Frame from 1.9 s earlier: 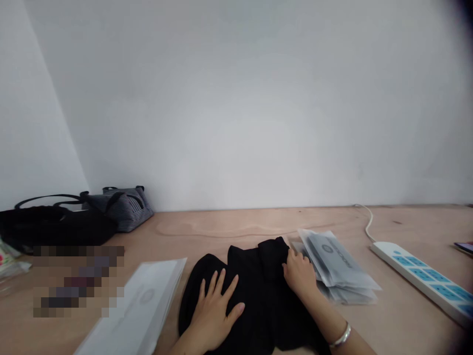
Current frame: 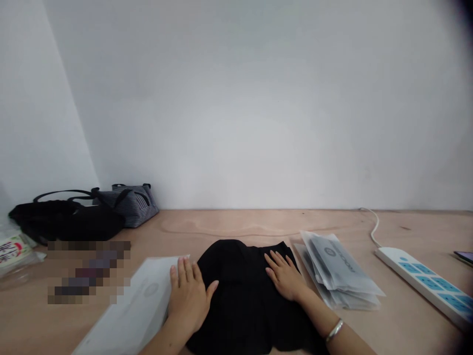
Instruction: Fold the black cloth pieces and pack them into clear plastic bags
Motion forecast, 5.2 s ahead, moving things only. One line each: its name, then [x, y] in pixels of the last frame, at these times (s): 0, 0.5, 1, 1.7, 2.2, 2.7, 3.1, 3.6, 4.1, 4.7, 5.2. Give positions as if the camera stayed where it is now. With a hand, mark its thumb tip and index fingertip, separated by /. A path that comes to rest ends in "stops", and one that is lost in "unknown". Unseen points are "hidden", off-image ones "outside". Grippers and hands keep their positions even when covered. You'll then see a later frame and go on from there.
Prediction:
frosted plastic zip bag: [343, 263] [343, 263] [343, 263] [343, 263] [343, 263] [342, 262] [305, 243] [225, 306] [229, 300] stops
black cloth piece: [236, 291] [244, 290] [245, 287] [246, 304] [249, 303] [268, 315] stops
left hand: [219, 279]/[198, 261] [235, 264]/[226, 252] [224, 244]/[224, 241] [231, 295]/[238, 280] unknown
right hand: [267, 270]/[265, 256] [268, 267]/[269, 255] [271, 250]/[267, 250] [269, 288]/[266, 280] [260, 301]/[258, 274] [310, 246]/[309, 242] [298, 249]/[287, 232] [256, 289]/[240, 274] [264, 292]/[266, 269] [242, 259]/[243, 259] [249, 281]/[251, 293]

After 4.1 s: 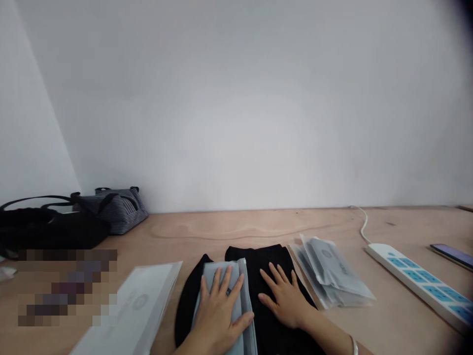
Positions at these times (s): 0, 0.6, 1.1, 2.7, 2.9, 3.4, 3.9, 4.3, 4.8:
frosted plastic zip bag: [225, 309] [225, 307] [224, 307] [228, 307] [229, 306] [222, 301] [137, 305] stops
black cloth piece: hidden hidden [244, 299] [274, 283] [273, 278] [274, 275] [274, 272] [273, 270] [252, 266]
left hand: [251, 314]/[244, 276] [244, 302]/[243, 276] [244, 301]/[243, 276] [233, 296]/[228, 276] [233, 296]/[225, 275] [208, 280]/[209, 272] [121, 286]/[118, 281] [238, 306]/[233, 281] [238, 310]/[219, 280]
right hand: [261, 296]/[262, 272] [238, 263]/[239, 262] [246, 286]/[247, 298] [281, 257]/[280, 255] [280, 252]/[281, 243] unknown

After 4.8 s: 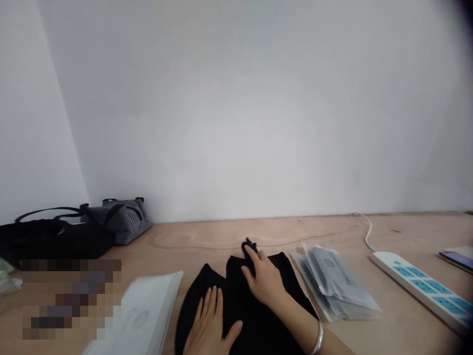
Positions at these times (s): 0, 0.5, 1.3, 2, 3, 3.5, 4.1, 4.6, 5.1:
frosted plastic zip bag: [341, 277] [341, 277] [341, 277] [341, 277] [341, 277] [341, 277] [327, 268] [231, 314] [232, 313]
black cloth piece: [253, 276] [247, 290] [241, 301] [245, 299] [248, 317] [247, 317] [275, 339] stops
left hand: [239, 322]/[221, 291] [235, 321]/[223, 285] [218, 296]/[205, 285] [218, 259]/[217, 252] [235, 316]/[238, 293] unknown
right hand: [247, 267]/[247, 247] [267, 281]/[265, 267] [267, 281]/[264, 267] [275, 265]/[266, 261] [265, 312]/[260, 293] [264, 293]/[261, 278] [306, 259]/[299, 243] [264, 307]/[245, 285] [269, 295]/[265, 278]

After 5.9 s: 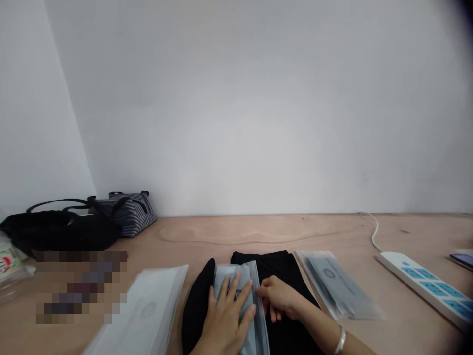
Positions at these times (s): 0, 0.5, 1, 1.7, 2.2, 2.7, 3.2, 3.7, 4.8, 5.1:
frosted plastic zip bag: [238, 311] [238, 310] [237, 309] [239, 311] [222, 294] [183, 303] [141, 313] stops
black cloth piece: hidden hidden hidden [282, 288] [281, 282] [280, 282] [279, 279] [260, 274] [253, 289] [242, 299]
right hand: [258, 292]/[258, 299] [266, 299]/[266, 303] unknown

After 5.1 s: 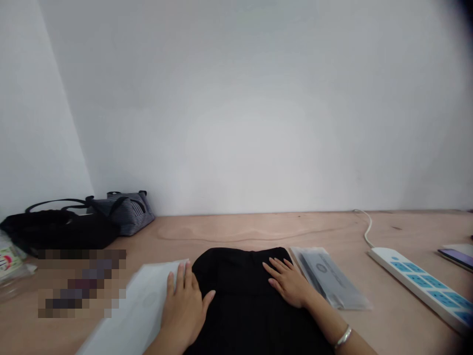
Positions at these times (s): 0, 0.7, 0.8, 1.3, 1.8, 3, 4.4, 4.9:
frosted plastic zip bag: [330, 278] [330, 278] [330, 278] [330, 278] [330, 278] hidden hidden [232, 309]
black cloth piece: [239, 295] [242, 296] [244, 296] [250, 306] [245, 312] [273, 333] stops
left hand: [216, 289]/[200, 269] [220, 259]/[219, 250] [216, 254]/[219, 251] [205, 292]/[211, 290] [233, 307]/[237, 287] unknown
right hand: [270, 281]/[263, 265] [274, 261]/[265, 256] [278, 256]/[268, 254] [304, 287]/[289, 279] [262, 299]/[260, 285] unknown

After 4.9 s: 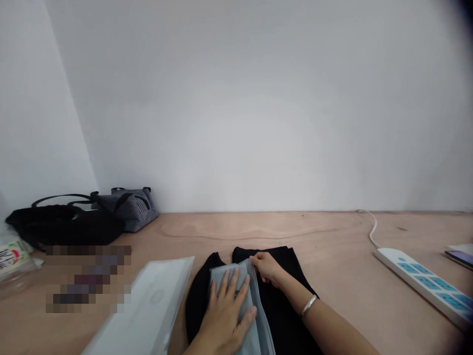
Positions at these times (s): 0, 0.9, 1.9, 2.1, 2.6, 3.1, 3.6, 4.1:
frosted plastic zip bag: [241, 308] [239, 312] [240, 315] [240, 314] [240, 315] [240, 314] [225, 306] [144, 309]
black cloth piece: hidden hidden [251, 308] [252, 306] [281, 289] [278, 283] hidden hidden
left hand: [256, 311]/[250, 278] [253, 309]/[251, 280] [246, 302]/[246, 276] [242, 298]/[244, 273] [248, 307]/[242, 279] [238, 305]/[234, 279] [213, 279]/[216, 270] [141, 277]/[137, 274]
right hand: [252, 257]/[252, 265] [257, 288]/[257, 294] [254, 285]/[255, 296] [243, 288]/[247, 293] [284, 262]/[281, 261] [274, 264]/[275, 250] unknown

